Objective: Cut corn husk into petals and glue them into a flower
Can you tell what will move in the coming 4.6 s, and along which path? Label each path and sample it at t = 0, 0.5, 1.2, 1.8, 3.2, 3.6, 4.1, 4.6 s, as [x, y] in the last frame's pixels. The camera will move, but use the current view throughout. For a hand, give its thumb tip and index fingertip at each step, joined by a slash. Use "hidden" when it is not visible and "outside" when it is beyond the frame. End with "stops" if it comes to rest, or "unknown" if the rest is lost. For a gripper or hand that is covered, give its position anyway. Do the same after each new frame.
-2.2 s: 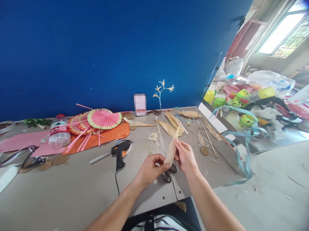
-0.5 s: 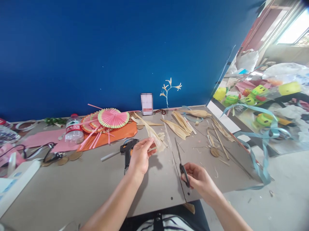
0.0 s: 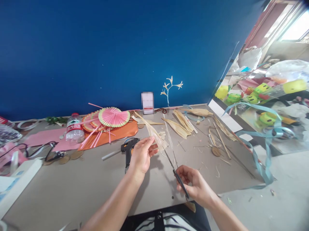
black-handled scissors: [176, 174] [176, 172] [178, 172] [179, 172] [181, 172] [183, 172] stops
long dried corn husk: [154, 133] [155, 133] [156, 133] [156, 133] [163, 137] [164, 138] stops
left hand: [155, 137]/[155, 139] [158, 139]/[157, 140] [158, 139]/[158, 140] [159, 139]/[158, 141] [165, 143]/[168, 148] [166, 144]/[168, 151] [167, 145]/[171, 154] [167, 148]/[168, 153]
right hand: [173, 186]/[177, 180] [175, 183]/[177, 178] [174, 181]/[178, 180] [175, 182]/[180, 180] [178, 182]/[184, 180] [181, 181]/[187, 181] [182, 181]/[188, 181] [182, 183]/[189, 182]

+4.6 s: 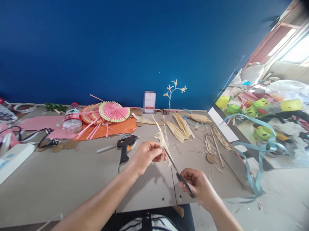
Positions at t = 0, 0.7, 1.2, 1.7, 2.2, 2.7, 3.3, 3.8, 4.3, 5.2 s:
black-handled scissors: [179, 175] [182, 176] [185, 176] [185, 175] [186, 177] [178, 175] [180, 179] [186, 181] [188, 182] [181, 174]
long dried corn husk: [163, 140] [164, 147] [165, 148] [171, 147] [175, 154] [175, 155] [176, 166] [182, 169] [185, 170] [173, 174]
left hand: [164, 149]/[164, 154] [163, 154]/[162, 157] [161, 158]/[159, 159] [162, 155]/[161, 157] [163, 160]/[161, 159] [165, 152]/[166, 155] [164, 151]/[165, 156] [170, 150]/[172, 158] [173, 152]/[175, 160] [167, 156]/[169, 164]
right hand: [175, 186]/[181, 185] [180, 186]/[186, 186] [183, 185]/[189, 184] [184, 184]/[189, 183] [186, 186]/[191, 186] [176, 184]/[183, 185] [177, 190]/[184, 190] [184, 190]/[191, 192] [186, 190]/[194, 193] [176, 183]/[182, 183]

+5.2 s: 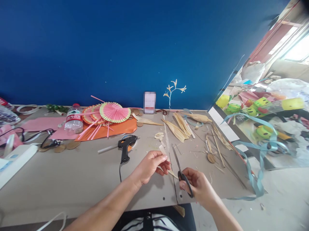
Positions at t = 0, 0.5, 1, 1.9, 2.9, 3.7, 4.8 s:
black-handled scissors: [181, 173] [173, 177] [174, 177] [174, 178] [176, 177] [175, 179] [176, 176]
long dried corn husk: [173, 174] [168, 171] stops
left hand: [168, 156]/[169, 164] [162, 159]/[163, 167] [165, 158]/[165, 168] [160, 152]/[160, 160] [161, 154]/[160, 162] [161, 155]/[160, 161] [163, 157]/[160, 164]
right hand: [176, 183]/[182, 183] [170, 189]/[177, 186] [171, 187]/[176, 186] [172, 187]/[177, 188] [174, 185]/[180, 187] [175, 190]/[181, 190] [172, 182]/[180, 185]

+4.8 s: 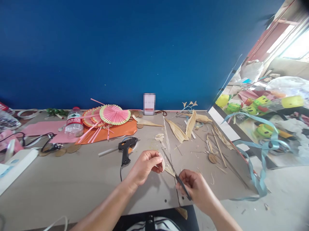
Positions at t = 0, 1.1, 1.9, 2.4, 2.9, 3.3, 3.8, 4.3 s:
black-handled scissors: [177, 177] [170, 162] [173, 174] [174, 175] [174, 175] [175, 175] [178, 174] [175, 180]
long dried corn husk: [170, 171] [163, 167] [164, 167] [166, 169] [167, 169] [167, 169] [170, 171] [167, 170]
left hand: [163, 158]/[161, 165] [163, 159]/[163, 163] [156, 157]/[158, 159] [158, 157]/[159, 162] [159, 157]/[160, 162] [159, 158]/[160, 163] [160, 161]/[160, 165] [152, 152]/[152, 154]
right hand: [174, 183]/[181, 186] [162, 163]/[171, 162] [177, 182]/[179, 179] [178, 183]/[180, 180] [175, 184]/[181, 182] [176, 183]/[182, 182] [177, 183]/[184, 183] [175, 189]/[179, 189]

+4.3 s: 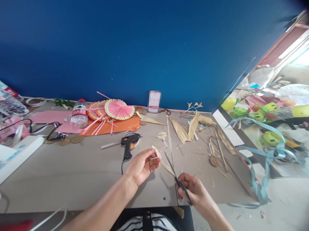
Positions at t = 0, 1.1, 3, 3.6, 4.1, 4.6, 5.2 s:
black-handled scissors: [177, 179] [210, 174] stops
long dried corn husk: [168, 169] [223, 174] stops
small corn husk petal piece: [156, 151] [154, 144] [155, 147] [156, 148] [160, 150] [161, 152] [166, 156]
left hand: [154, 150]/[154, 152] [152, 145]/[151, 145] [153, 150]/[152, 149] [153, 149]/[153, 149] [158, 149]/[157, 149] [158, 152]/[157, 155] [165, 156]/[163, 160]
right hand: [176, 188]/[179, 189] [211, 175]/[212, 175] unknown

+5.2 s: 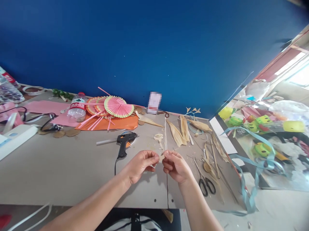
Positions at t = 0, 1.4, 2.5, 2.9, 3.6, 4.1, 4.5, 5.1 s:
black-handled scissors: [203, 179] [204, 181] [162, 176] [163, 175] [164, 175] [165, 175] [170, 178] [173, 178]
small corn husk petal piece: [161, 157] [160, 153] [158, 151] [159, 154] [159, 154] [160, 155] [161, 158] [161, 160]
left hand: [160, 157]/[158, 161] [158, 154]/[157, 157] [156, 153]/[155, 156] [159, 156]/[156, 159] [160, 153]/[157, 157] [161, 153]/[158, 158] [161, 157]/[157, 161] [162, 158]/[160, 162]
right hand: [166, 152]/[167, 156] [205, 185]/[207, 184] [161, 183]/[158, 185] [163, 182]/[161, 184] [162, 182]/[162, 185] [164, 182]/[164, 185] [175, 184]/[169, 189] [177, 183]/[172, 189]

